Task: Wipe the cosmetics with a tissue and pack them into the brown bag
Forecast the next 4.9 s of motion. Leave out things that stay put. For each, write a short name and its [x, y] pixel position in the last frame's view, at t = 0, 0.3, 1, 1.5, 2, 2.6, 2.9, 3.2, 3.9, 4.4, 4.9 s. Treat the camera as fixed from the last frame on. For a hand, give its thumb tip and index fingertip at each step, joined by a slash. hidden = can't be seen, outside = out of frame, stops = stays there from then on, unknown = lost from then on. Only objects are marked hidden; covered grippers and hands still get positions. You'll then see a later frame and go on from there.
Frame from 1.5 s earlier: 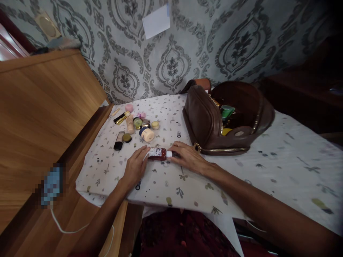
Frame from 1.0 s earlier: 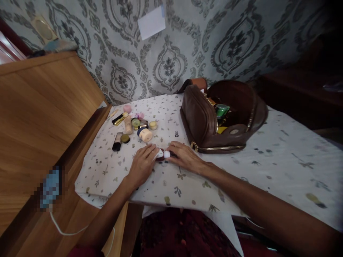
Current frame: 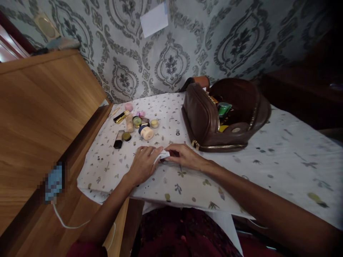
red bottle with white cap: [162, 160] [161, 159] [157, 157] [159, 159] [160, 161] [156, 162] [158, 163] [158, 160] [157, 155] [161, 151] [160, 155]
white tissue: [162, 156] [165, 156] [147, 158] [161, 158] [159, 157] [146, 166] [153, 162] [161, 155] [142, 157] [153, 155] [166, 153]
left hand: [160, 158]/[163, 148] [164, 159]/[165, 150] [146, 162]/[149, 151] [159, 163]/[161, 152] [158, 161]/[160, 153] [146, 172]/[148, 157] [153, 168]/[155, 153] [161, 158]/[162, 152] [147, 152]/[148, 163] [155, 160]/[153, 147] [165, 157]/[163, 145]
right hand: [165, 158]/[164, 154] [165, 160]/[165, 157] [164, 158]/[164, 157] [163, 160]/[162, 153] [164, 163]/[163, 155] [163, 158]/[161, 154] [163, 158]/[162, 155] [164, 161]/[163, 156] [166, 147]/[166, 144] [167, 146]/[167, 144] [166, 149]/[165, 145]

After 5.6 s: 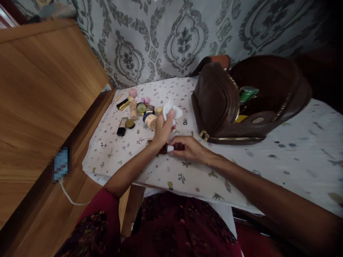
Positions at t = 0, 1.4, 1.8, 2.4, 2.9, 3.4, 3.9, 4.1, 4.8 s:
red bottle with white cap: [162, 149] [157, 150] [159, 149] [162, 146] [164, 144] [166, 142] [169, 138] [167, 136] [166, 138]
white tissue: [172, 111] [160, 108] [163, 148] [160, 151] [159, 142] [156, 139] [161, 138] [158, 135] [153, 137]
left hand: [173, 109]/[173, 116] [164, 111]/[164, 108] [161, 151]/[161, 142] [157, 156]/[157, 142] [162, 150]/[159, 132] [158, 144]/[157, 130] [163, 147]/[162, 130] [161, 144]/[157, 127] [165, 143]/[163, 133]
right hand: [170, 153]/[170, 150] [171, 153]/[170, 151] [169, 153]/[172, 153] [167, 154]/[165, 150] [169, 143]/[170, 140] [170, 142]/[172, 140] [174, 133]/[172, 136] [172, 137]/[172, 134] [173, 141]/[170, 134]

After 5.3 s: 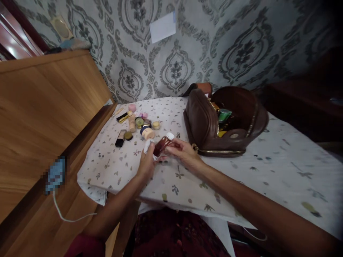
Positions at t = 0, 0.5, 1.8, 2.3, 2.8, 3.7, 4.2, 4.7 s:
red bottle with white cap: [162, 146] [169, 156] [169, 145] [166, 147] [163, 148] [177, 143] [256, 97] [265, 94]
white tissue: [148, 147] [165, 151] [157, 152] [152, 149] [146, 147] [156, 145] [175, 145] [174, 151]
left hand: [154, 141]/[158, 141] [168, 153]/[165, 137] [168, 156]/[160, 139] [161, 147]/[156, 135] [153, 142]/[155, 144] [165, 140]/[166, 137] [185, 142]/[186, 139] [183, 148]/[183, 149]
right hand: [166, 147]/[166, 143] [164, 155]/[161, 142] [169, 144]/[172, 136] [171, 142]/[173, 141] [168, 147]/[166, 144] [190, 137]/[183, 138] [274, 94]/[263, 87] [275, 98]/[263, 92]

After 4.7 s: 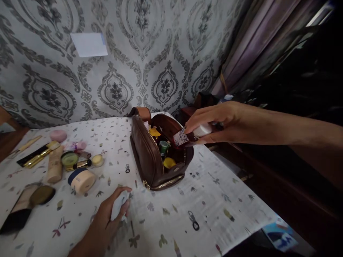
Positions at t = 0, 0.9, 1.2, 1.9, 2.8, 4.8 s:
red bottle with white cap: [188, 136] [177, 142] [176, 137] [178, 138] [179, 138] hidden
white tissue: [120, 205] [118, 209] [118, 209] [118, 210] [118, 212] [119, 208]
left hand: [129, 199]/[132, 192] [127, 204]/[130, 194] [128, 204]/[130, 195] [127, 207]/[130, 195] [126, 207]/[129, 196] [128, 201]/[134, 197]
right hand: [194, 140]/[186, 133] [175, 147]/[178, 148] [171, 144]/[175, 145] [176, 140]/[180, 141] [178, 140]/[176, 140] [179, 142]/[180, 147]

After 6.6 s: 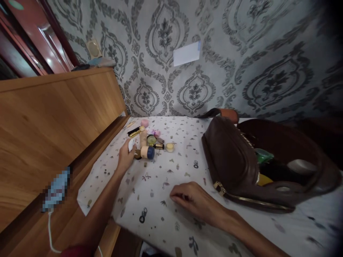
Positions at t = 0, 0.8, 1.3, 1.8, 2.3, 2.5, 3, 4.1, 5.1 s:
white tissue: [131, 144] [129, 160] [122, 183] [127, 191] [134, 195] [141, 193] [152, 197] [145, 190] [139, 178]
foundation bottle with black cap: hidden hidden [128, 183] [148, 193] [143, 189] [143, 189] [154, 194] [150, 190] [152, 187]
left hand: [137, 145]/[137, 143] [129, 165]/[130, 158] [127, 187]/[127, 183] [133, 190]/[136, 195] [136, 193]/[141, 181] [140, 195]/[144, 185] [149, 200]/[155, 190] [140, 196]/[144, 186] [138, 180]/[142, 175]

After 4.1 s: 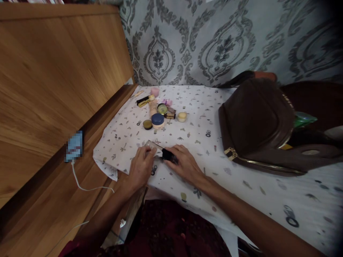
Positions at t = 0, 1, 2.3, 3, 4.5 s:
white tissue: [157, 151] [152, 141] [169, 145] [170, 144] [160, 134]
foundation bottle with black cap: [161, 151] [164, 149] [173, 147] [173, 148] [172, 142]
left hand: [153, 156]/[157, 148] [150, 142]/[153, 139] [163, 147]/[168, 139] [163, 147]/[168, 140] [162, 135]/[164, 133]
right hand: [167, 159]/[162, 152] [168, 157]/[167, 150] [174, 153]/[172, 146] [175, 154]/[173, 148] [179, 146]/[174, 141]

